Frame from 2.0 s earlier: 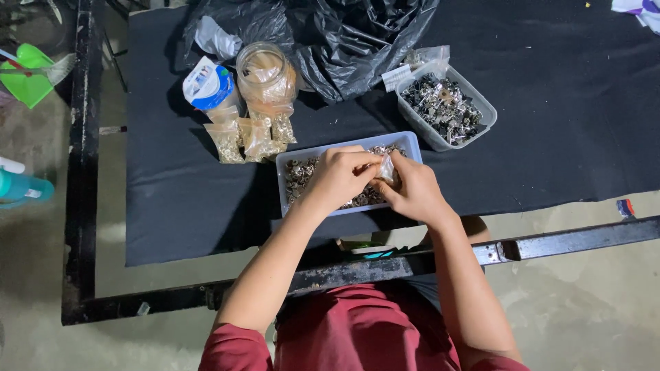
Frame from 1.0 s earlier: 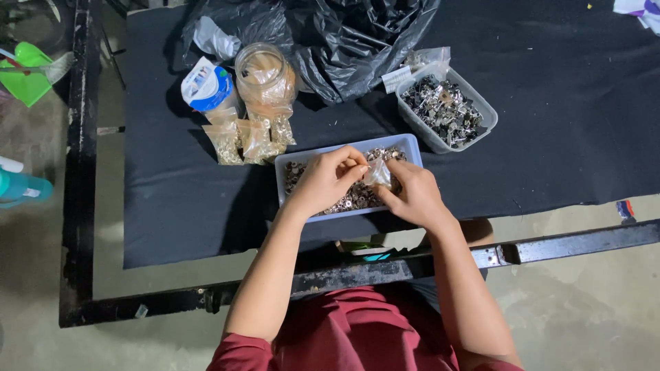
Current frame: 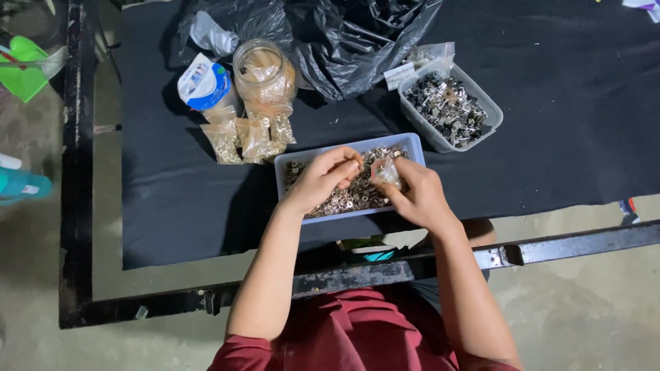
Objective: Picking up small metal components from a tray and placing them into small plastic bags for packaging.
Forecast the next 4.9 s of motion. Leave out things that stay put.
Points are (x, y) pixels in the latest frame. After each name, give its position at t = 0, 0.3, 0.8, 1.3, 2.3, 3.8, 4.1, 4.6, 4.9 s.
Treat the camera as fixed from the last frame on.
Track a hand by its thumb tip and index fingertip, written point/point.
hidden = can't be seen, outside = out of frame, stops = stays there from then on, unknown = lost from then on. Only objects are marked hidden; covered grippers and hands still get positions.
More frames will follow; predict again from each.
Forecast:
small plastic bag filled with metal parts: (387, 173) (387, 179) (385, 178) (378, 183) (376, 189) (382, 179) (380, 173) (377, 186) (361, 183)
left hand: (355, 165)/(362, 167) (356, 167)/(362, 164) (374, 171)/(380, 168) (371, 177)/(375, 178) (367, 185)/(367, 184) (372, 169)/(385, 137) (383, 182)/(380, 137) (378, 180)/(380, 179) (367, 179)/(368, 161)
right hand: (381, 184)/(395, 185) (375, 184)/(372, 170) (373, 184)/(379, 175) (372, 190)/(377, 179) (368, 199)/(379, 187) (372, 191)/(386, 179) (377, 183)/(383, 175) (360, 201)/(370, 172) (342, 212)/(367, 181)

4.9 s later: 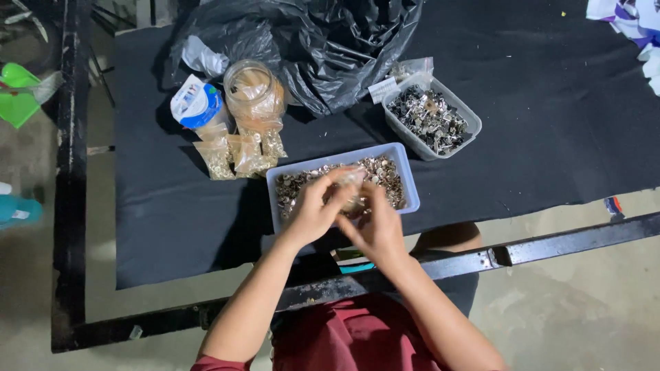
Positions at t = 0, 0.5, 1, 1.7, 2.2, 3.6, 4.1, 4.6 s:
small plastic bag filled with metal parts: (351, 190) (297, 177) (311, 187) (311, 188) (263, 190) (231, 176) (233, 181) (233, 181)
left hand: (356, 185)/(356, 168) (317, 175)/(319, 169) (326, 193)/(321, 182) (315, 182)/(313, 174) (247, 175)/(247, 173) (238, 167)/(231, 170) (374, 165)/(374, 164) (321, 127)/(322, 130)
right hand: (334, 219)/(356, 188) (390, 189)/(385, 169) (326, 188)/(321, 175) (317, 175)/(316, 167) (263, 173)/(256, 175) (367, 189)/(364, 179) (445, 197)/(421, 175) (433, 197)/(428, 184)

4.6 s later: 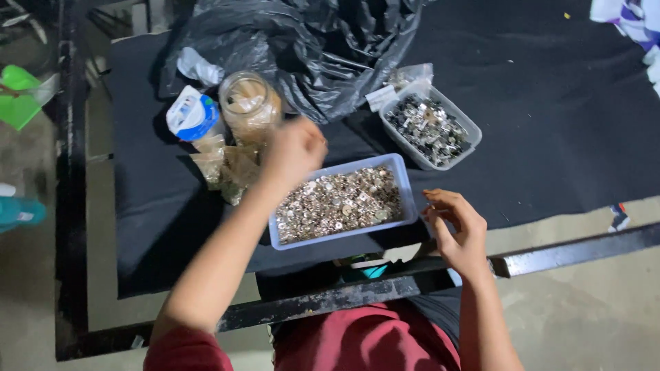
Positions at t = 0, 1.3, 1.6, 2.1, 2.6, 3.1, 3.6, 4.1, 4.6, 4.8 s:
small amber-tinted zip bag: hidden (359, 227) (353, 216) (343, 203) (344, 196) (347, 199) (341, 186) (349, 203) (351, 191) (349, 193)
left hand: (321, 140)/(321, 142) (366, 217)/(379, 210) (353, 197)/(359, 185) (332, 191)/(337, 185) (337, 193)/(338, 187) (347, 206)/(344, 201) (349, 202)/(342, 199) (350, 198)/(349, 204) (347, 194)/(341, 201) (347, 193)/(340, 201)
right hand: (433, 211)/(428, 198) (366, 208)/(364, 190) (356, 206)/(350, 183) (348, 194)/(344, 177) (350, 196)/(351, 194) (339, 219)/(343, 211) (336, 218)/(346, 206) (341, 216)/(353, 214) (364, 191)/(361, 198) (361, 197)/(362, 192)

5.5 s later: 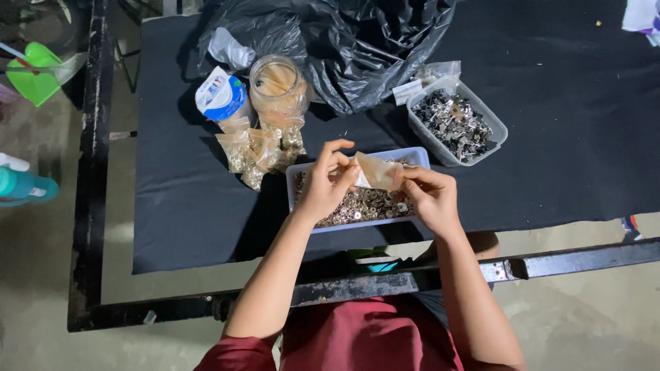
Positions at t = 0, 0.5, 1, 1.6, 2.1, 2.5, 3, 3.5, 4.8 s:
small amber-tinted zip bag: (377, 173) (368, 180) (369, 185) (362, 195) (353, 192) (350, 189) (343, 179) (344, 179) (349, 187)
left hand: (358, 169)/(353, 149) (384, 184)/(375, 155) (391, 200)/(384, 160) (372, 206)/(371, 181) (369, 206)/(364, 186) (365, 198)/(360, 194) (360, 186)/(354, 173) (361, 184)/(356, 180) (364, 195)/(362, 182)
right hand: (395, 180)/(391, 181) (390, 186)/(380, 184) (388, 185)/(378, 174) (377, 195)/(370, 190) (371, 187)/(383, 176) (366, 195)/(373, 183) (367, 204)/(366, 197) (382, 193)/(374, 192) (376, 186)/(369, 183)

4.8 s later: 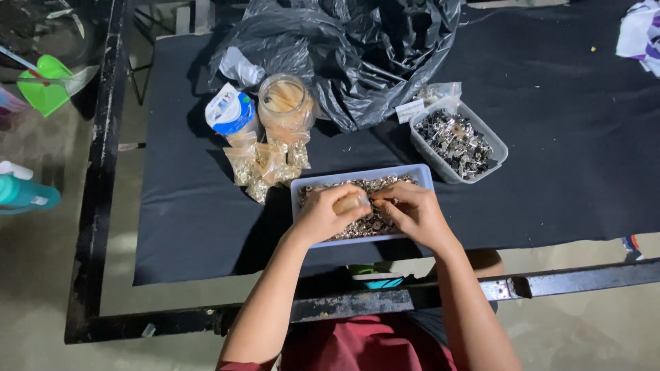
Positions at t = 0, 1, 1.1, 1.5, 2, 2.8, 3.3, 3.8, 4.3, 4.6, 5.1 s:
small amber-tinted zip bag: (352, 202) (354, 214) (355, 212) (351, 207) (350, 204) (343, 194) stops
left hand: (367, 210)/(364, 197) (373, 228)/(370, 203) (372, 226)/(369, 202) (368, 216)/(366, 199) (367, 216)/(366, 193) (359, 200)/(353, 184) stops
right hand: (378, 201)/(371, 198) (373, 216)/(367, 216) (375, 214)/(368, 216) (372, 197)/(376, 205) (372, 216)/(376, 205) (369, 210)/(368, 196) (367, 218)/(365, 203) (367, 217)/(361, 203) (371, 205)/(365, 198) stops

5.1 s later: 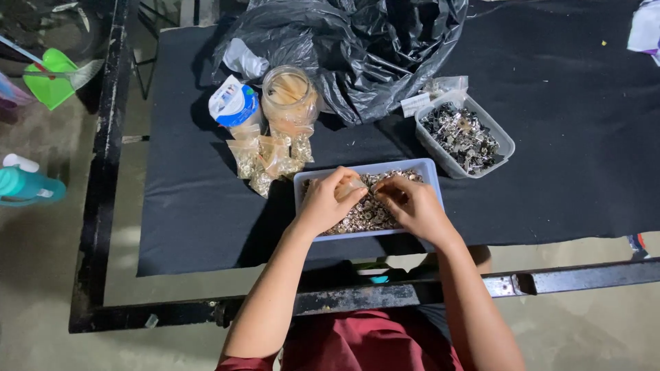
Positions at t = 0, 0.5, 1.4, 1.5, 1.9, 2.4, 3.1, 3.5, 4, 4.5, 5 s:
right hand: (377, 199)/(374, 191) (380, 199)/(370, 195) (377, 201)/(371, 193) (377, 200)/(368, 192) (393, 189)/(386, 178) (390, 198)/(382, 188) (390, 206)/(388, 196) (396, 205)/(397, 167) (400, 203)/(398, 194) (370, 196)/(373, 189) (382, 195)/(377, 185)

